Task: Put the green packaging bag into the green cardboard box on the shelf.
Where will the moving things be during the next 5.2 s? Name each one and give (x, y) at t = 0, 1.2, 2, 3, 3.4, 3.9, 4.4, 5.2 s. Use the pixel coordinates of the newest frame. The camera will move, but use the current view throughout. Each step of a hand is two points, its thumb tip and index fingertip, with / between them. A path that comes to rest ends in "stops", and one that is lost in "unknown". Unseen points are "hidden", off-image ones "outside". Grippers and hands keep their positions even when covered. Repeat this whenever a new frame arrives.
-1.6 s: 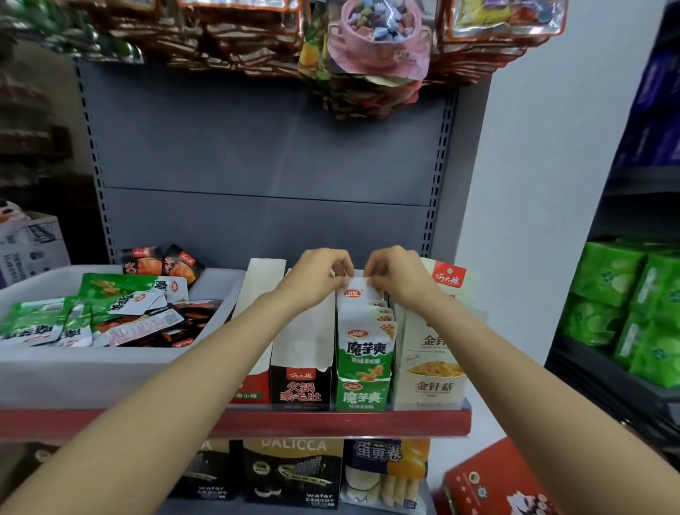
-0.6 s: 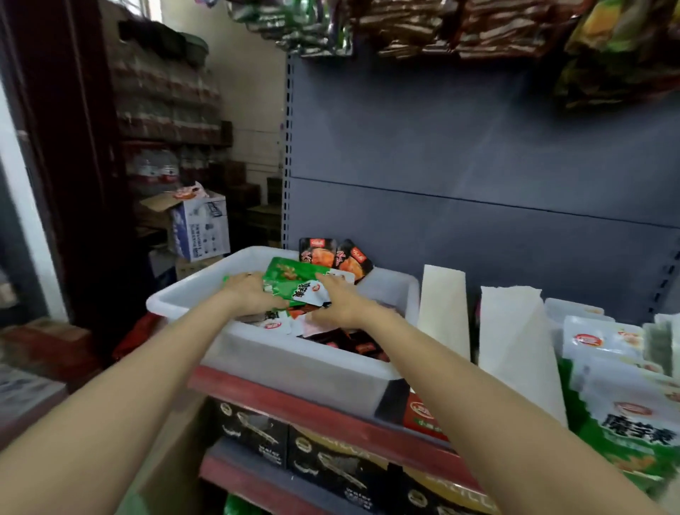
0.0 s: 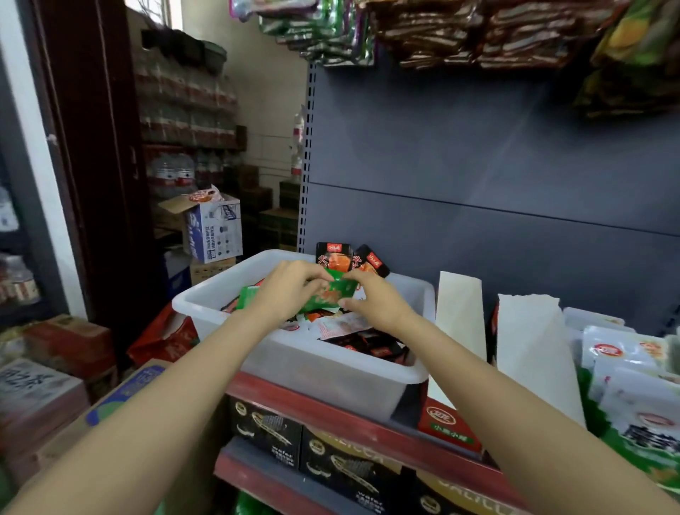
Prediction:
green and white snack packet: (322, 293) (663, 323) (663, 342) (628, 355) stops
green and white snack packet: (322, 295) (322, 295) (322, 295) (322, 295) (322, 295) (319, 300) (366, 283) (587, 278)
left hand: (323, 279)/(332, 278) (608, 308)/(626, 291) (627, 318)/(651, 290) (402, 297)/(404, 297) (319, 304)/(304, 278) (321, 316)/(309, 282) (343, 274)/(345, 276) (551, 279)/(571, 274)
right hand: (338, 299)/(339, 275) outside/(676, 293) outside (454, 303)/(452, 299) (337, 318)/(342, 280) (331, 308)/(342, 319) (401, 263)/(395, 273) (628, 273)/(620, 260)

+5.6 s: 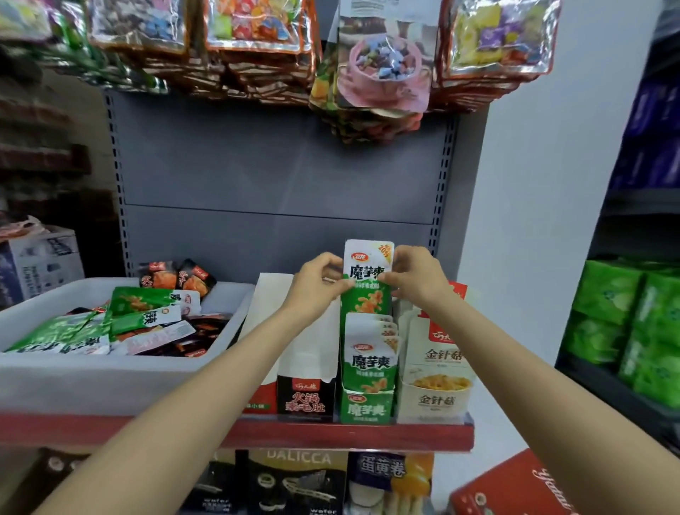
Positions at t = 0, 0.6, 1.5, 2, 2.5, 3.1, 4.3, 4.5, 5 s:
green and white snack packet: (368, 278) (365, 303) (365, 305) (365, 305) (365, 305) (365, 305) hidden hidden hidden
green and white snack packet: (147, 319) (147, 319) (139, 316) (135, 306) (170, 272) (337, 258) (367, 304) (362, 300) hidden
left hand: (350, 280)/(347, 272) (353, 293)/(363, 282) (136, 329)/(133, 299) (132, 320)/(138, 302) (157, 270)/(167, 271) (321, 261)/(320, 261) (348, 291)/(365, 287) (338, 286)/(347, 277) (167, 297)/(170, 293)
right hand: (376, 276)/(382, 273) (380, 294)/(375, 293) (161, 309)/(180, 288) (158, 298)/(161, 297) (206, 265)/(205, 259) (360, 255)/(358, 255) (381, 294)/(378, 294) (365, 284)/(363, 279) (214, 301)/(221, 286)

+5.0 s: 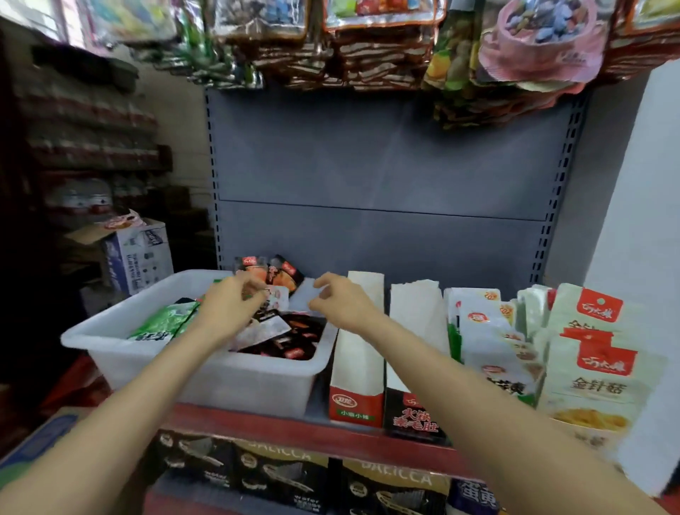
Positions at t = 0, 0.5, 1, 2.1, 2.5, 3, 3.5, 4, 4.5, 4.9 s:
green and white snack packet: (266, 295) (259, 294) (256, 288) (463, 258) (454, 259) (460, 267) (483, 283) hidden hidden hidden
left hand: (266, 293)/(267, 289) (242, 297)/(249, 270) (237, 275)/(240, 280) (440, 261)/(441, 249) (433, 259)/(433, 249) (442, 268)/(437, 259) (464, 278)/(475, 251) (428, 272)/(431, 263) (222, 294)/(224, 281) (219, 304)/(221, 297)
right hand: (311, 300)/(315, 283) (276, 294)/(279, 284) (277, 270)/(272, 275) (485, 241)/(493, 227) (479, 238)/(485, 229) (482, 239)/(483, 228) (508, 267)/(494, 252) (460, 262)/(444, 255) (270, 299)/(276, 279) (262, 300)/(266, 295)

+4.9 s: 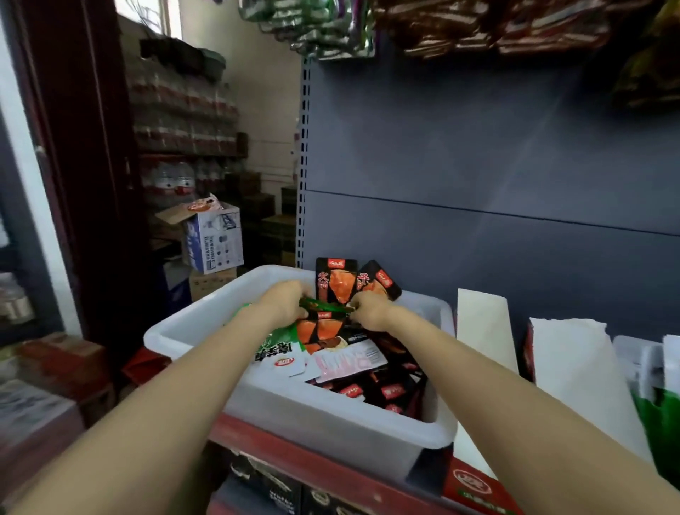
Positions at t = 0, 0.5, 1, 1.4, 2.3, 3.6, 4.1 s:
green and white snack packet: (324, 308) (346, 278) (597, 299) outside outside hidden hidden
green and white snack packet: (238, 322) (238, 322) (238, 322) (238, 322) (238, 322) (298, 326) (371, 309)
left hand: (303, 311)/(305, 303) (304, 263)/(304, 265) (504, 314)/(510, 304) outside outside (286, 337)/(288, 320) (347, 298)/(340, 260)
right hand: (351, 312)/(353, 305) (373, 270)/(380, 277) (617, 287)/(645, 281) outside outside (324, 376)/(334, 328) (409, 307)/(404, 312)

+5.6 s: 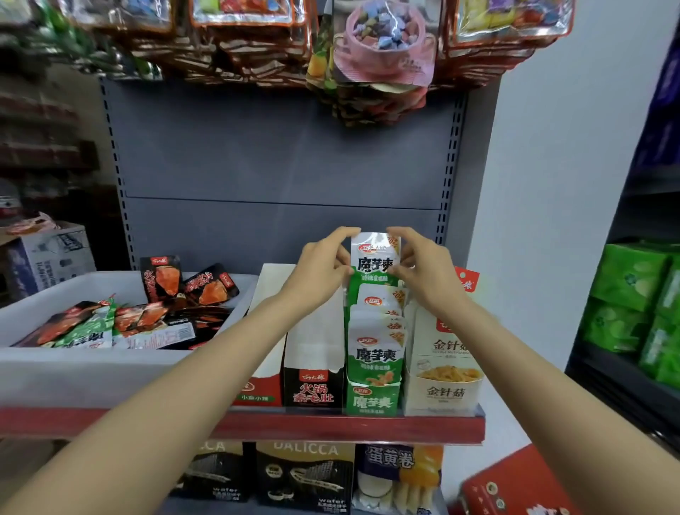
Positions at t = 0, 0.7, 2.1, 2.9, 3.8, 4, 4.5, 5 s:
green and white snack packet: (374, 265) (366, 277) hidden hidden hidden hidden hidden hidden
green and white snack packet: (90, 328) (90, 328) (106, 322) (144, 304) (326, 255) (334, 269) (360, 280) (362, 282)
left hand: (349, 265)/(358, 230) (353, 277)/(354, 253) (129, 346)/(112, 317) (150, 283)/(155, 275) (310, 245)/(304, 247) (325, 257)/(316, 259) (357, 279)/(364, 253) (339, 281)/(362, 263)
right hand: (391, 266)/(386, 230) (387, 257)/(379, 252) (145, 348)/(152, 314) (181, 298)/(178, 265) (355, 273)/(367, 276) (365, 273)/(368, 267) (387, 265)/(374, 250) (383, 269)/(371, 260)

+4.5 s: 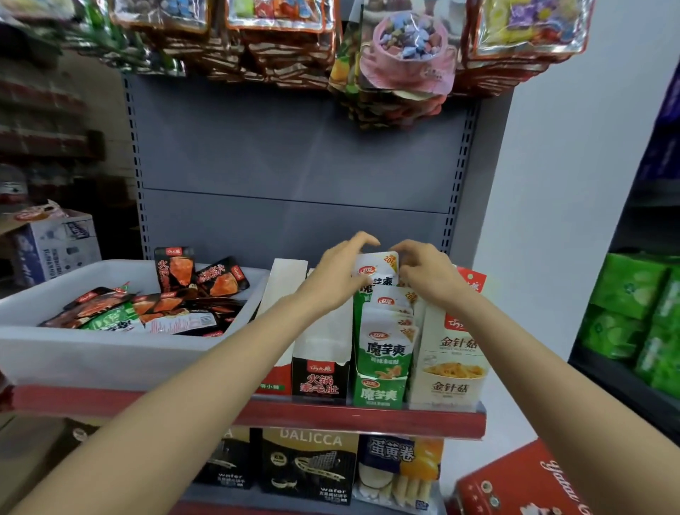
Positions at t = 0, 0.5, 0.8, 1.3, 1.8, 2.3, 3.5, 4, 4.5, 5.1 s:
green and white snack packet: (113, 319) (113, 319) (113, 319) (113, 319) (137, 298) (217, 255) (371, 265) (370, 264) (387, 268) (377, 271)
left hand: (370, 276)/(377, 251) (353, 277)/(375, 261) (264, 271)/(271, 267) (147, 322)/(125, 325) (147, 289)/(118, 301) (205, 264)/(226, 244) (362, 287)/(364, 271) (353, 259)/(361, 228) (361, 268)/(385, 242) (351, 268)/(373, 261)
right hand: (399, 263)/(387, 249) (395, 267)/(383, 258) (310, 270)/(295, 258) (162, 324)/(166, 302) (174, 318)/(180, 281) (233, 257)/(217, 260) (394, 262)/(393, 234) (394, 261)/(395, 220) (394, 270)/(395, 234) (395, 268)/(383, 251)

